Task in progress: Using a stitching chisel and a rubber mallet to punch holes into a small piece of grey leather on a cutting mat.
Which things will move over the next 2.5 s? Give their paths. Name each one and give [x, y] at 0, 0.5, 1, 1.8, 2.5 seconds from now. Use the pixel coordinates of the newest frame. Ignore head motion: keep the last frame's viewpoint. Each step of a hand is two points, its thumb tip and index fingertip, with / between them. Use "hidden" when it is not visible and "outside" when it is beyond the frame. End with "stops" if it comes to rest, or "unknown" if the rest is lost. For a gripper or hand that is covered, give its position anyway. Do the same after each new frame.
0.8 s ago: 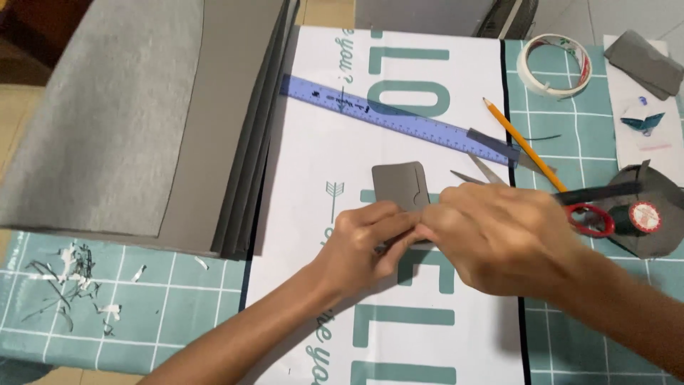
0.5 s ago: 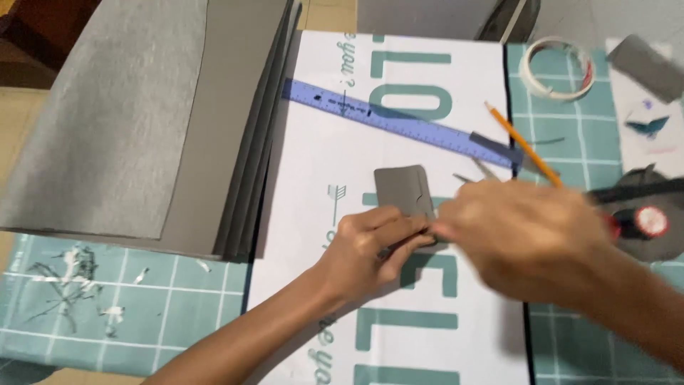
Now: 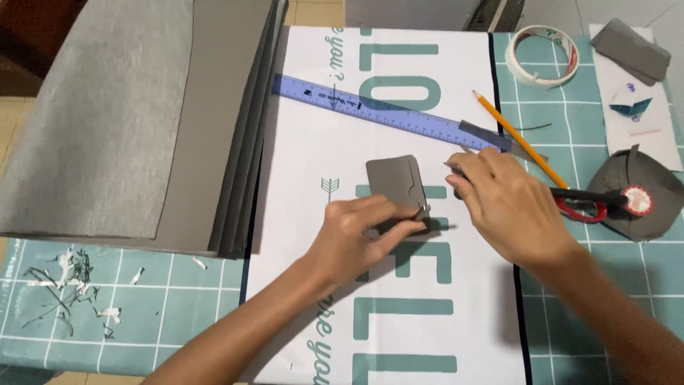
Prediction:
black rubber mallet: [554, 194] [512, 169] stops
metal stitching chisel: [423, 211] [417, 206] [462, 177] [428, 198] [420, 206]
small grey leather piece: [398, 190] [398, 190] [420, 205] [401, 191] [402, 188]
left hand: [420, 224]/[414, 212] [400, 224]/[404, 213] [404, 232]/[409, 194] [391, 232]/[385, 227] [393, 248]/[398, 227]
right hand: [453, 177]/[454, 161] [407, 224]/[406, 208] [452, 185]/[457, 167] [417, 217]/[425, 200] [410, 229]/[414, 215]

